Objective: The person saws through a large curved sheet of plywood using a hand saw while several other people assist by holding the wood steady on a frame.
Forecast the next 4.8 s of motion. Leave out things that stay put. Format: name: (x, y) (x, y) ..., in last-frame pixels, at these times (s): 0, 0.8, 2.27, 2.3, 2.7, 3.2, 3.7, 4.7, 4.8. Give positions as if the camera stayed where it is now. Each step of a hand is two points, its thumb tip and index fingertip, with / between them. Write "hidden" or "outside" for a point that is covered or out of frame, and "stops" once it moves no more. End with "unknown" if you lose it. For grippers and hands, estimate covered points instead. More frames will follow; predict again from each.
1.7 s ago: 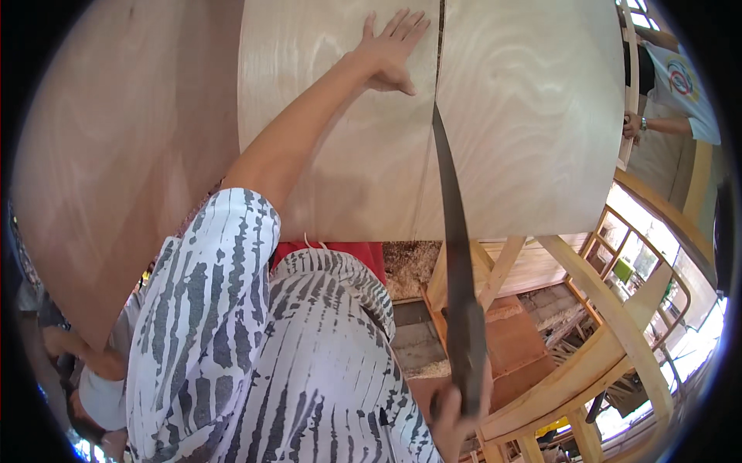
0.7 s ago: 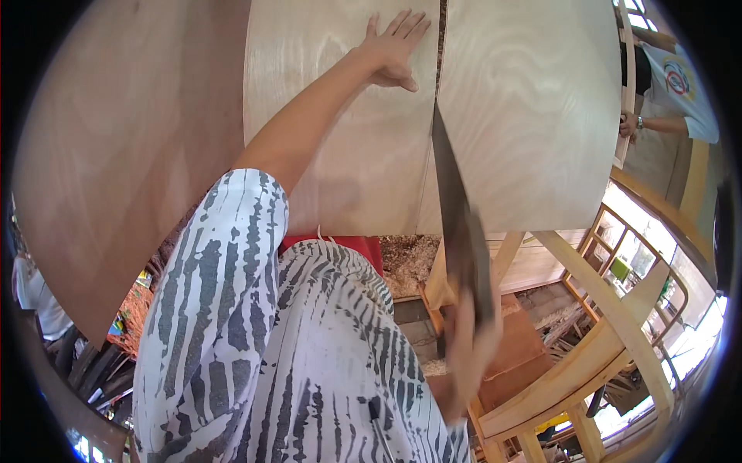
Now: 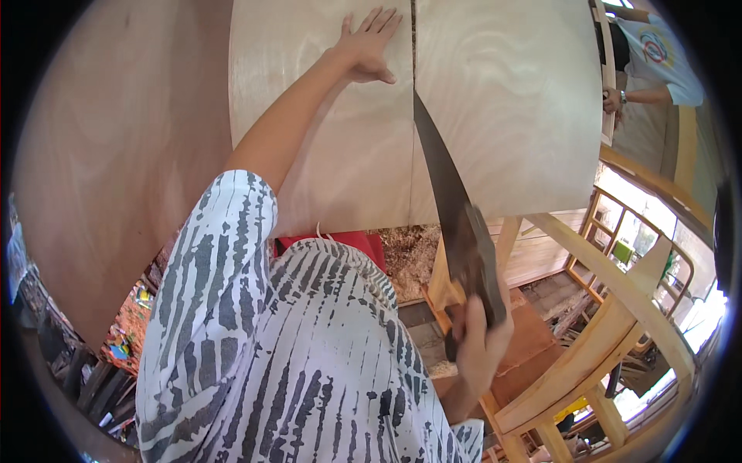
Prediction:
hand saw: (457, 220) (444, 241) (425, 239) (427, 252) (420, 160) (423, 235) (428, 282) (421, 172) (419, 169)
left hand: (391, 83)/(396, 14) (260, 100)/(225, 81) (378, 156)/(387, 86) (379, 156)/(388, 86) (382, 159)/(393, 90) (382, 154)/(393, 84) (378, 151)/(390, 82) (386, 150)/(396, 83) (388, 149)/(397, 82)
right hand: (467, 292)/(482, 263) (435, 331)/(457, 297) (424, 289)/(444, 262) (429, 311)/(449, 282) (420, 197)/(436, 177) (425, 290)/(441, 263) (430, 369)/(447, 340) (416, 213)/(430, 195) (416, 197)/(430, 181)

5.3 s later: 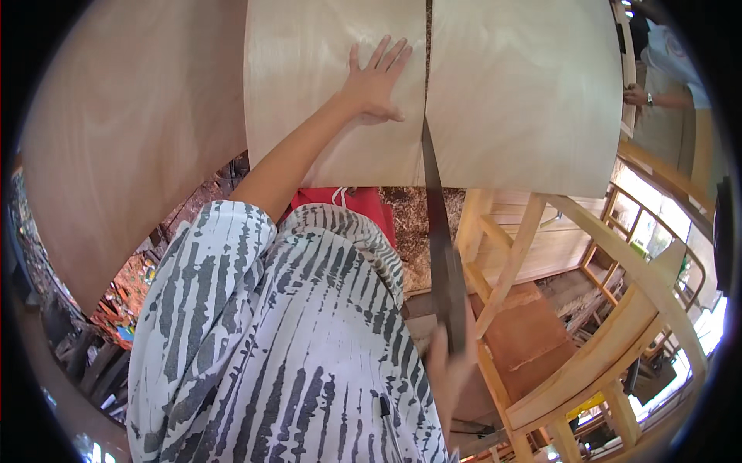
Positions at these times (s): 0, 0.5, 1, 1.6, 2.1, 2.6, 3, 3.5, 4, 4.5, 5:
hand saw: (442, 243) (432, 141) (443, 276) (434, 129) (435, 244) (429, 117) (436, 261) (431, 126) (435, 255) (432, 123) (424, 168)
left hand: (395, 115)/(403, 49) (363, 176)/(396, 132) (352, 157)/(389, 113) (365, 153)/(399, 119) (355, 142)/(391, 107) (366, 136)/(397, 108) (360, 138)/(393, 107) (366, 141)/(397, 114) (365, 137)/(397, 112) (367, 155)/(364, 127) (357, 111)/(354, 108)
right hand: (443, 317)/(463, 286) (424, 170)/(440, 155) (440, 370)/(458, 342) (430, 158)/(443, 143) (436, 305)/(453, 277) (425, 133)/(434, 122) (430, 342)/(448, 316) (423, 146)/(437, 130) (431, 323)/(449, 298) (429, 139)/(442, 125) (423, 213)/(444, 191)

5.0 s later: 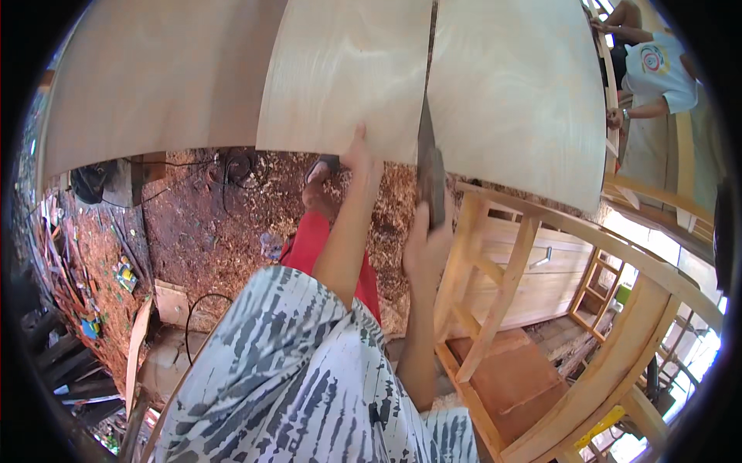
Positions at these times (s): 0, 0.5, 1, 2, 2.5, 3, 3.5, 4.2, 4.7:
hand saw: (429, 162) (433, 150) (439, 281) (430, 270) (427, 273) (422, 266) (415, 262) (409, 291) (495, 283)
narrow plywood strip: (348, 67) (348, 86) (344, 88) (349, 97) (355, 108) (355, 99) (348, 93) (335, 53) outside
left hand: (363, 121)/(361, 121) (366, 123)/(362, 122) (362, 120)/(362, 120) (362, 117)/(360, 117) (359, 113)/(356, 114) (361, 110)/(358, 111) (358, 107)/(354, 112) (319, 103)/(325, 100) (248, 141)/(268, 130)
right hand: (426, 207)/(447, 189) (436, 183)/(448, 168) (431, 382)/(452, 357) (417, 352)/(439, 329) (412, 351)/(431, 325) (403, 348)/(419, 326) (399, 345)/(421, 327) (411, 347)/(422, 333) (531, 355)/(530, 345)

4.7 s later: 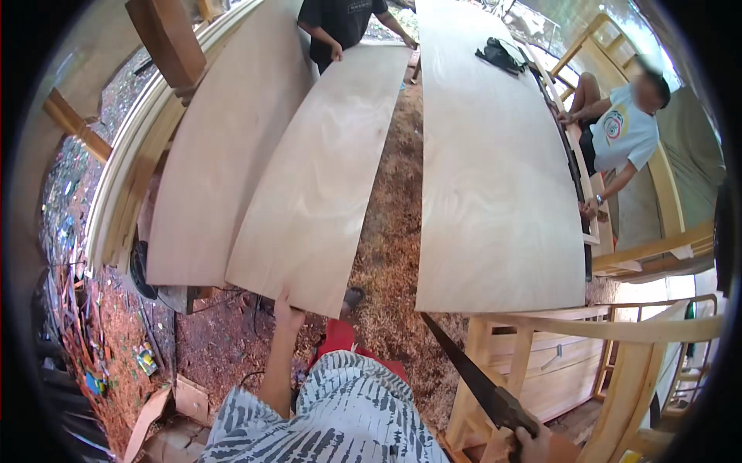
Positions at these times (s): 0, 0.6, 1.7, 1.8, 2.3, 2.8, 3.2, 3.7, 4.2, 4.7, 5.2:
hand saw: (478, 382) (530, 239) (519, 240) (520, 240) (511, 235) (523, 259) (598, 370) (646, 401) (666, 363) stops
narrow plywood strip: (325, 162) (348, 150) (362, 157) (363, 156) (320, 25) stops
left hand: (285, 283)/(298, 276) (284, 279)/(297, 270) (306, 282)/(316, 278) (303, 284)/(312, 282) (279, 287)/(282, 273) (368, 266)/(364, 261) (400, 253)/(404, 254) (397, 282)/(398, 283) (390, 288)/(390, 288) (390, 291)/(391, 292) (386, 291)/(387, 294)
right hand: (518, 433)/(517, 425) (535, 326)/(520, 318) (472, 308)/(480, 302) (475, 305)/(486, 298) (487, 290)/(508, 292) (494, 305)/(509, 303) (505, 435)/(512, 429) (584, 441)/(586, 440) (664, 380)/(663, 374) (640, 375)/(637, 366) (442, 348)/(440, 343)

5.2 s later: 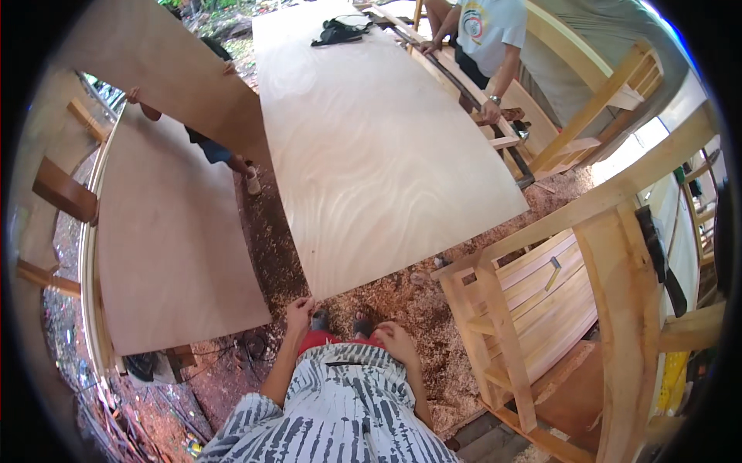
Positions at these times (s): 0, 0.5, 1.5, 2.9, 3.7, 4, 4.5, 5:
left hand: (311, 298)/(314, 301) (301, 288)/(310, 288) (324, 301)/(324, 302) (321, 298)/(327, 302) (319, 300)/(320, 301) (291, 273)/(294, 285) (274, 202)/(278, 202) (247, 151)/(253, 150)
right hand: (382, 329)/(382, 324) (435, 313)/(436, 308) (392, 300)/(391, 297) (408, 301)/(406, 298) (403, 293)/(401, 292) (390, 278)/(401, 275) (379, 296)/(403, 298) (392, 301)/(397, 313)

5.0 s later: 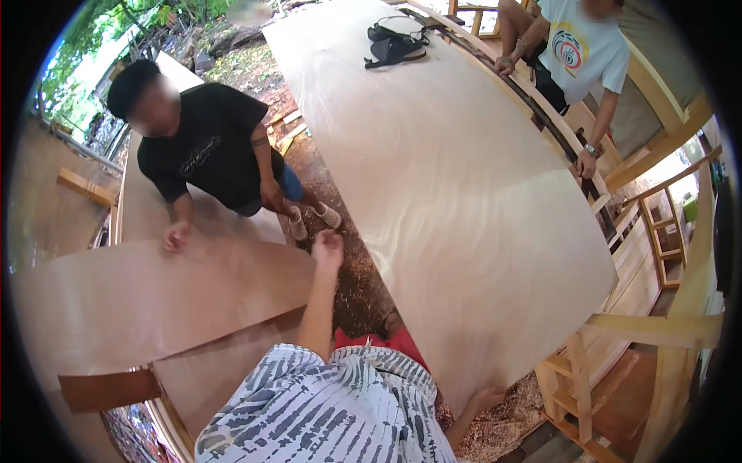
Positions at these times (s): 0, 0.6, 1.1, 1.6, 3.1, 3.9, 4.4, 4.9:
wide plywood sheet: (441, 174) (441, 174) (441, 174) (441, 174) (456, 153) (433, 143) (427, 120) (432, 123)
left hand: (331, 233)/(338, 230) (329, 171)/(340, 168) (337, 169)/(340, 171) (344, 175)/(354, 178) (352, 194)/(355, 196) (345, 168)/(351, 168) (341, 165)/(347, 164) (344, 163)/(350, 161)
right hand: (505, 390)/(504, 394) (493, 372)/(505, 382) (482, 359)/(491, 372) (484, 361)/(492, 374) (476, 365)/(485, 377) (485, 364)/(492, 376) unknown

